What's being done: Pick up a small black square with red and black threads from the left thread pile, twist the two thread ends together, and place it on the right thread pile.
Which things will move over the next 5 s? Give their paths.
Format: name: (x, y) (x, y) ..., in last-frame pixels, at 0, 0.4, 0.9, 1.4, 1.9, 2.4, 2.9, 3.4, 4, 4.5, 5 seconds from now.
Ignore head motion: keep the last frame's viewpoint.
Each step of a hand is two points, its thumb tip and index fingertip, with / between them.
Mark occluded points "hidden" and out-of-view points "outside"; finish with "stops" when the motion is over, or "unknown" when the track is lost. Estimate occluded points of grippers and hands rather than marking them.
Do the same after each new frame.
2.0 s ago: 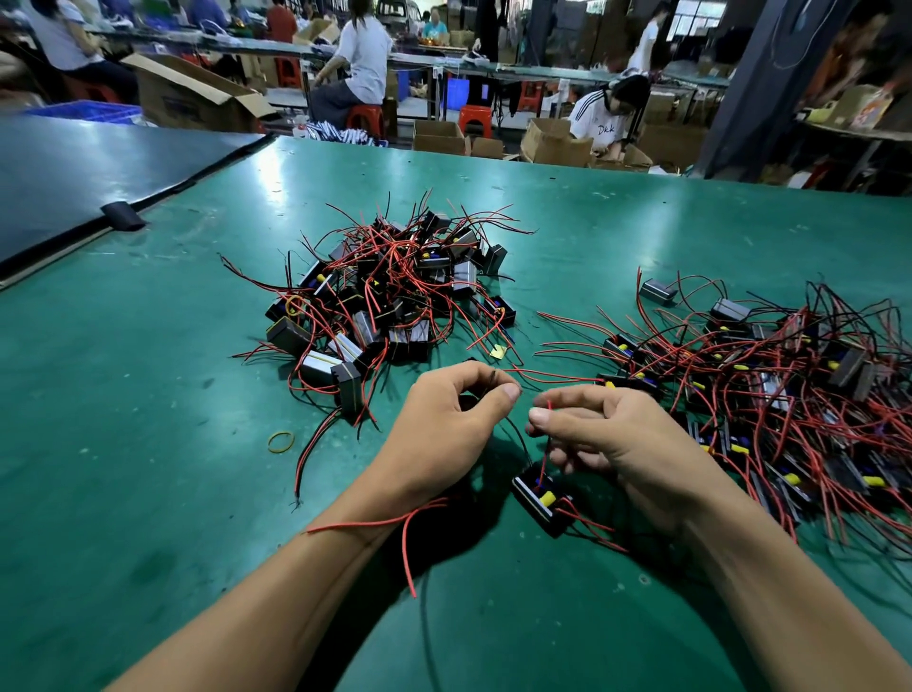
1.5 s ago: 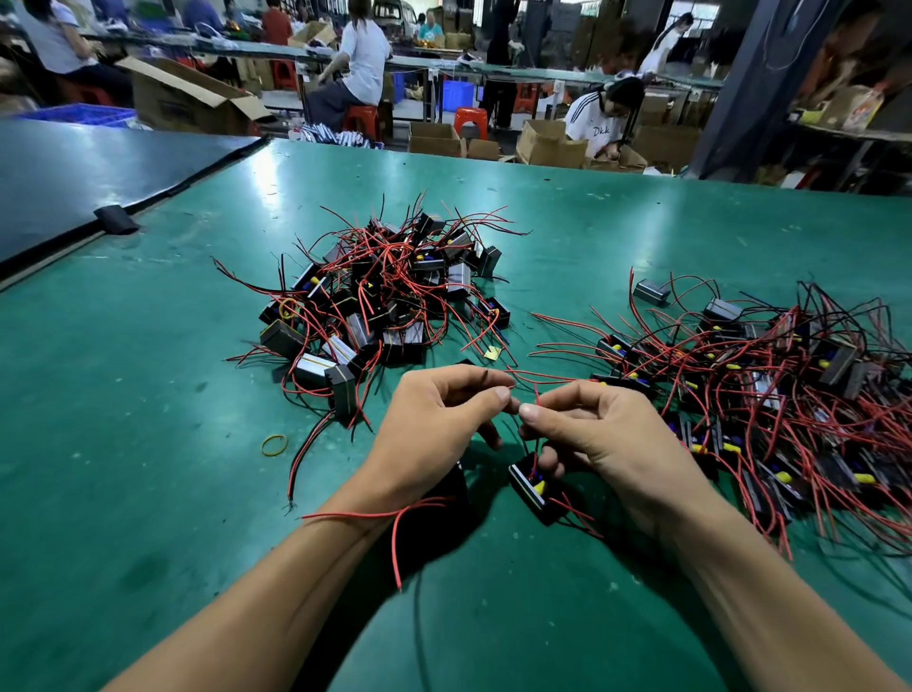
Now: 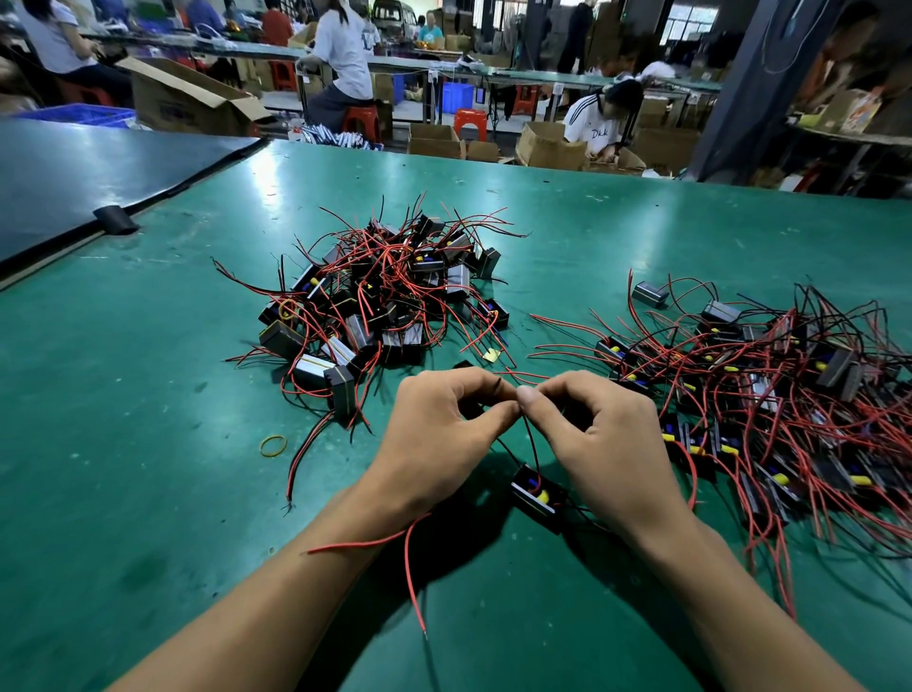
left hand: (521, 402)/(522, 405) (527, 410)/(528, 411) (522, 408)/(521, 412) (521, 410)/(522, 413) (516, 411)/(518, 417) (522, 410)/(523, 415) (517, 410)/(518, 413) (518, 414)/(520, 419) (465, 369)/(477, 401) (490, 392)/(494, 394) (498, 398)/(508, 402)
right hand: (526, 388)/(526, 411) (532, 389)/(538, 423) (528, 407)/(530, 406) (534, 392)/(529, 425) (530, 409)/(529, 398) (528, 406)/(533, 426) (529, 415)/(525, 401) (528, 403)/(529, 411) (518, 418)/(504, 406) (519, 411)/(499, 416) (522, 412)/(507, 414)

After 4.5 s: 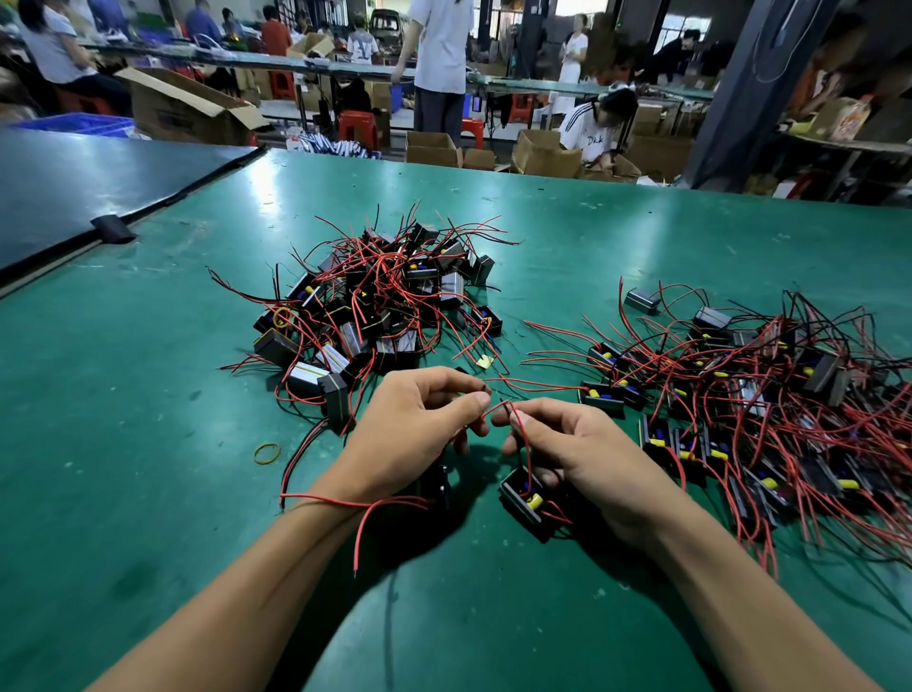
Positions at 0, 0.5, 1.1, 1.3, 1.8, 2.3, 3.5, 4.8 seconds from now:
small black module with red and black wires: (530, 502) (529, 501) (534, 498) (528, 501) (508, 513) (510, 512) (497, 524) (495, 529)
left hand: (481, 397)/(485, 399) (490, 403)/(499, 406) (486, 401)/(498, 399) (495, 401)/(501, 401) (498, 404)/(497, 409) (503, 403)/(500, 411) (499, 419)/(500, 417) (502, 428)/(499, 429)
right hand: (510, 415)/(490, 421) (512, 417)/(498, 418) (510, 413)/(500, 418) (509, 413)/(499, 422) (506, 417)/(494, 381) (510, 410)/(507, 406) (512, 419)/(509, 405) (515, 423)/(515, 407)

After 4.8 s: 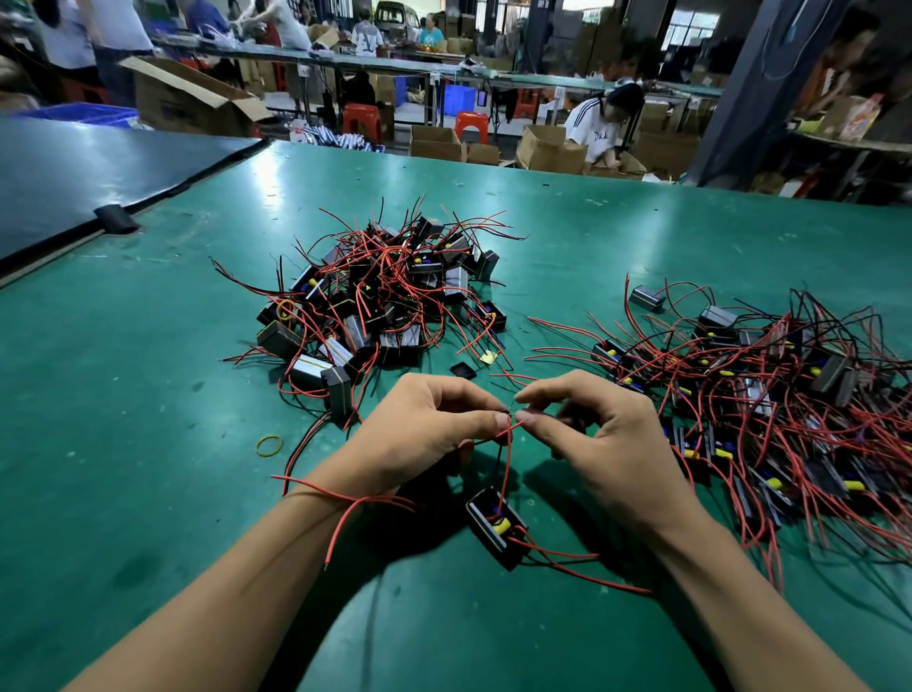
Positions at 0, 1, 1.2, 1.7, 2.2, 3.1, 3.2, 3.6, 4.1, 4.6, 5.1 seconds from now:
small black module with red and black wires: (497, 526) (494, 526) (492, 526) (481, 534) (482, 540) (476, 535) (473, 537) (477, 523) (477, 488) (480, 482) (497, 475)
left hand: (505, 425)/(503, 426) (505, 425)/(499, 425) (507, 426)/(503, 428) (507, 431)/(505, 435) (513, 436)/(510, 440) (501, 433)/(504, 436) (503, 435)/(504, 437) (506, 421)/(509, 422) (484, 396)/(492, 387) (488, 399)/(478, 370) (478, 391)/(490, 368)
right hand: (519, 420)/(520, 404) (514, 423)/(514, 424) (517, 425)/(514, 407) (524, 419)/(516, 411) (517, 419)/(521, 435) (520, 419)/(515, 411) (521, 417)/(514, 412) (515, 407)/(516, 417) (488, 437)/(490, 437) (485, 442)/(489, 440) (503, 441)/(510, 431)

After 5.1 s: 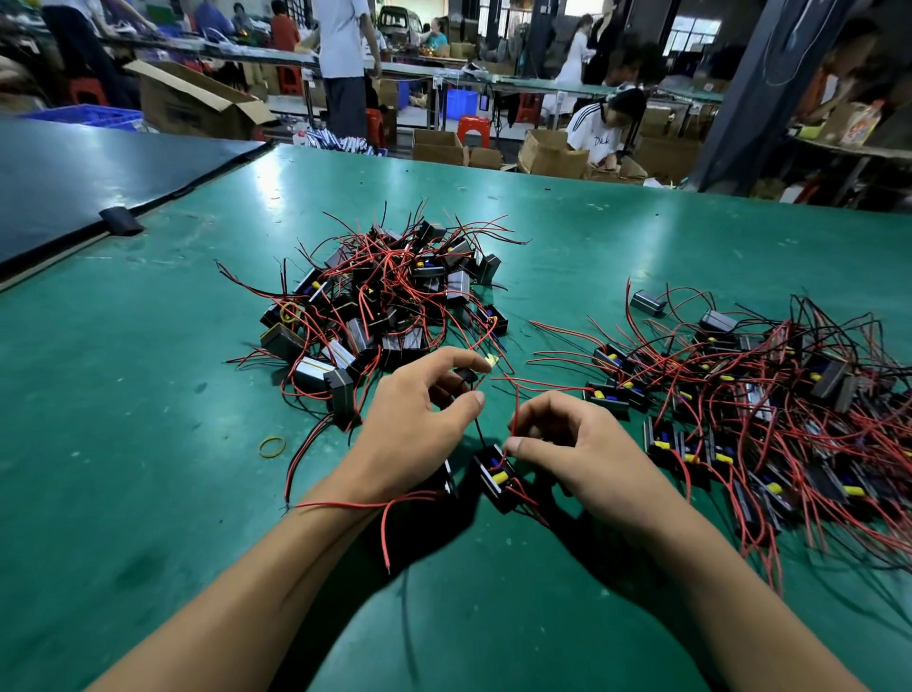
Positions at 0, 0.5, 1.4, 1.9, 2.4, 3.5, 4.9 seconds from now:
small black module with red and black wires: (499, 478) (510, 469) (522, 473) (527, 472) (518, 478) (516, 488) (529, 520)
left hand: (480, 394)/(492, 371) (489, 389)/(493, 371) (488, 387)/(490, 382) (499, 394)/(500, 386) (502, 394)/(503, 387) (509, 409)/(510, 400) (520, 431)/(523, 421)
right hand: (505, 444)/(512, 434) (508, 433)/(506, 424) (515, 420)/(504, 421) (519, 419)/(507, 418) (524, 406)/(513, 375) (513, 395)/(510, 414) (518, 415)/(527, 434)

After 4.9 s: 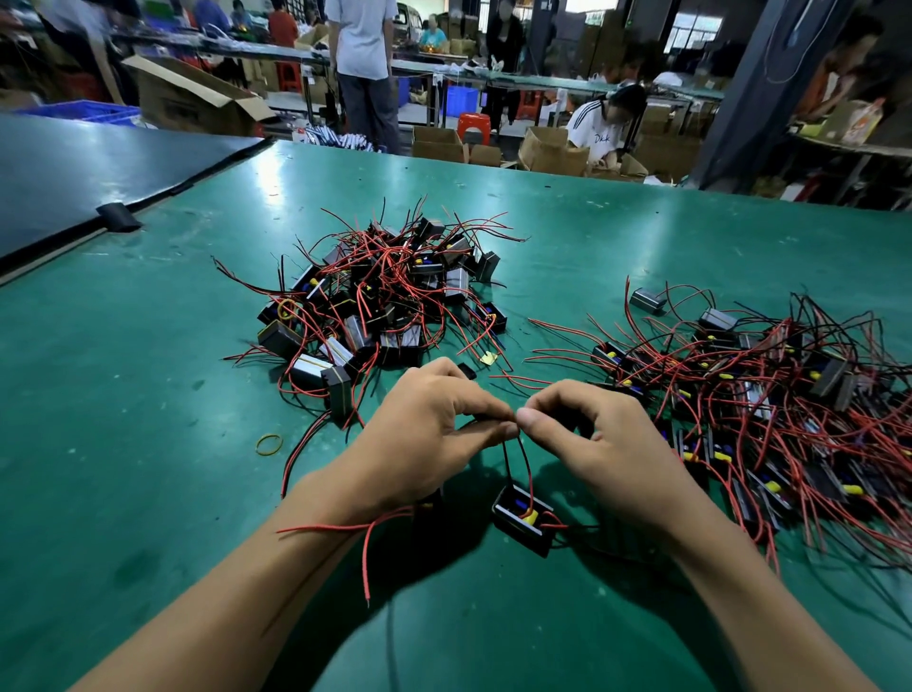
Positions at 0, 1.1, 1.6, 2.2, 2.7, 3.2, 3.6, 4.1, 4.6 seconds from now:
small black module with red and black wires: (526, 518) (516, 505) (517, 511) (518, 516) (518, 514) (518, 513) (519, 520) (515, 503) (517, 507)
left hand: (518, 428)/(520, 418) (496, 414)/(501, 418) (501, 417)/(506, 420) (505, 424)/(505, 424) (506, 417)/(508, 414) (505, 417)/(508, 414) (513, 425)/(515, 418) (500, 410)/(503, 407) (508, 415)/(512, 405)
right hand: (516, 413)/(524, 432) (514, 416)/(509, 413) (519, 414)/(509, 395) (519, 411)/(517, 417) (523, 406)/(516, 427) (519, 415)/(515, 404) (513, 411)/(522, 443) (521, 411)/(516, 394) (517, 411)/(513, 407)

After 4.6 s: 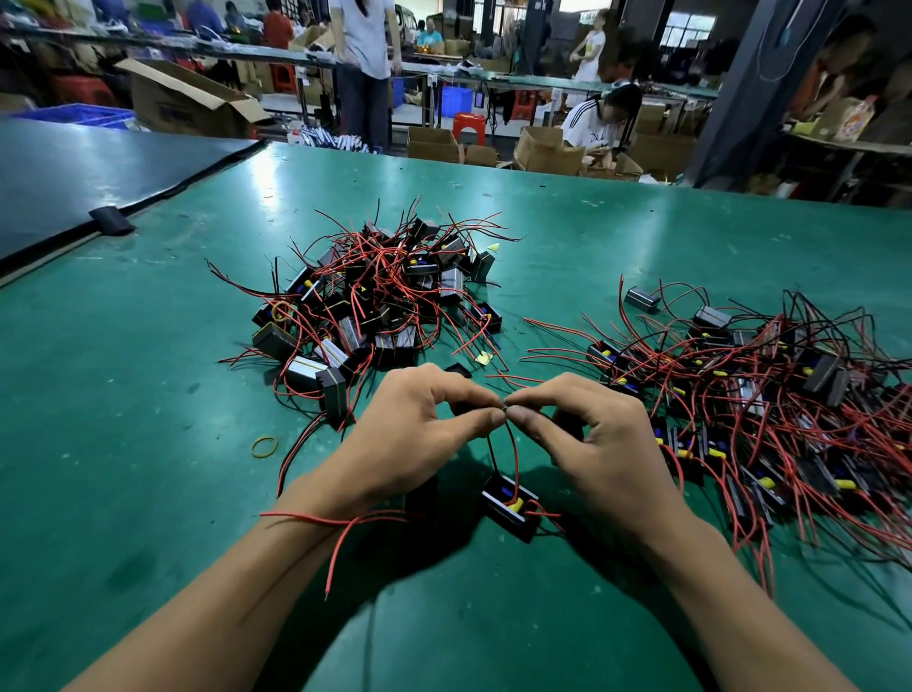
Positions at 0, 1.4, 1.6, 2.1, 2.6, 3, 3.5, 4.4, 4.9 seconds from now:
small black module with red and black wires: (512, 507) (509, 512) (509, 511) (514, 509) (570, 445) hidden hidden hidden hidden
small black module with red and black wires: (420, 501) (420, 501) (420, 501) (420, 501) (524, 438) (533, 436) (545, 437) hidden hidden
left hand: (501, 415)/(506, 405) (503, 422)/(504, 416) (502, 421)/(505, 415) (509, 413)/(508, 410) (481, 400)/(485, 384) (498, 439)/(522, 415) (480, 435)/(526, 423) (468, 422)/(491, 412) (446, 399)/(465, 392)
right hand: (511, 411)/(507, 407) (519, 414)/(515, 408) (518, 413)/(515, 409) (511, 406)/(515, 419) (602, 365)/(603, 365) (543, 419)/(528, 392) (512, 443)/(505, 404) (562, 364)/(560, 348) (458, 283)/(468, 265)

